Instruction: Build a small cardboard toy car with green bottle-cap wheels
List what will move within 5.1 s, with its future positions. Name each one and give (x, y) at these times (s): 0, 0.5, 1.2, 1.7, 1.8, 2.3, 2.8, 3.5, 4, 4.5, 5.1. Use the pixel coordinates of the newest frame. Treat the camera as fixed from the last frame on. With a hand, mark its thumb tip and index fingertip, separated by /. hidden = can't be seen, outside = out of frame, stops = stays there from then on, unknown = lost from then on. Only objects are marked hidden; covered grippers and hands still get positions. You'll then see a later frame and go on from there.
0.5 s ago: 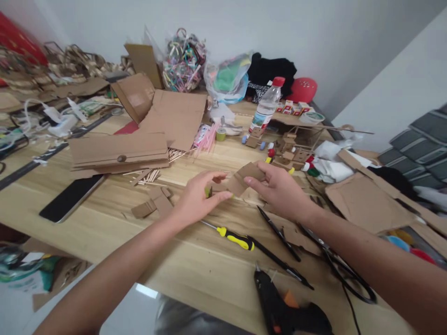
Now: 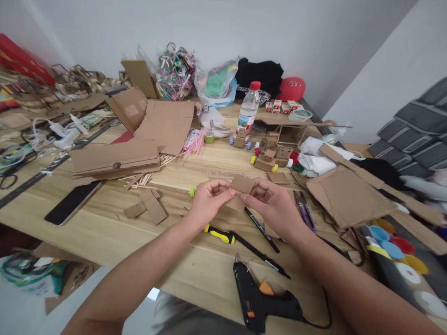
small brown cardboard piece: (242, 184) (237, 195) (237, 197) (236, 203) (236, 204) (233, 204) (239, 205) (241, 203) (237, 199) (237, 203) (238, 196)
left hand: (241, 193)/(232, 190) (238, 196)/(225, 197) (236, 199)/(229, 197) (240, 196)/(232, 200) (240, 196)/(233, 198) (240, 196)/(230, 195) (240, 200)/(237, 204) (244, 200)/(242, 206) (246, 202)/(238, 200) (244, 203)/(243, 204) (233, 197)/(232, 199)
right hand: (236, 192)/(244, 195) (234, 195)/(237, 196) (236, 197)/(235, 199) (243, 201)/(230, 202) (244, 200)/(229, 200) (227, 225)/(222, 196) (248, 205)/(231, 203) (246, 203)/(242, 201) (245, 198)/(237, 193) (240, 202)/(232, 200) (236, 198)/(247, 209)

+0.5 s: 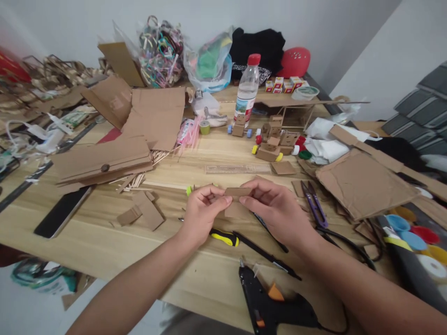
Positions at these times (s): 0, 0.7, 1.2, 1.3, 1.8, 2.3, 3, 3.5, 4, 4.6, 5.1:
small brown cardboard piece: (237, 195) (238, 198) (237, 205) (237, 206) (233, 205) (241, 206) (243, 205) (238, 200) (239, 204) (239, 196) (237, 196)
left hand: (239, 197)/(224, 198) (237, 201)/(228, 198) (241, 199)/(233, 201) (242, 200)/(233, 198) (241, 198)/(230, 194) (242, 204)/(238, 205) (247, 204)/(244, 206) (248, 206)/(240, 199) (247, 207)/(245, 203) (234, 198)/(232, 199) (236, 195)/(224, 208)
right hand: (234, 197)/(238, 195) (237, 198)/(235, 200) (245, 201)/(230, 203) (246, 200)/(229, 201) (228, 229)/(221, 196) (251, 205)/(232, 204) (249, 203)/(244, 202) (247, 198)/(238, 193) (241, 203)/(233, 201) (237, 199)/(250, 211) (241, 203)/(245, 190)

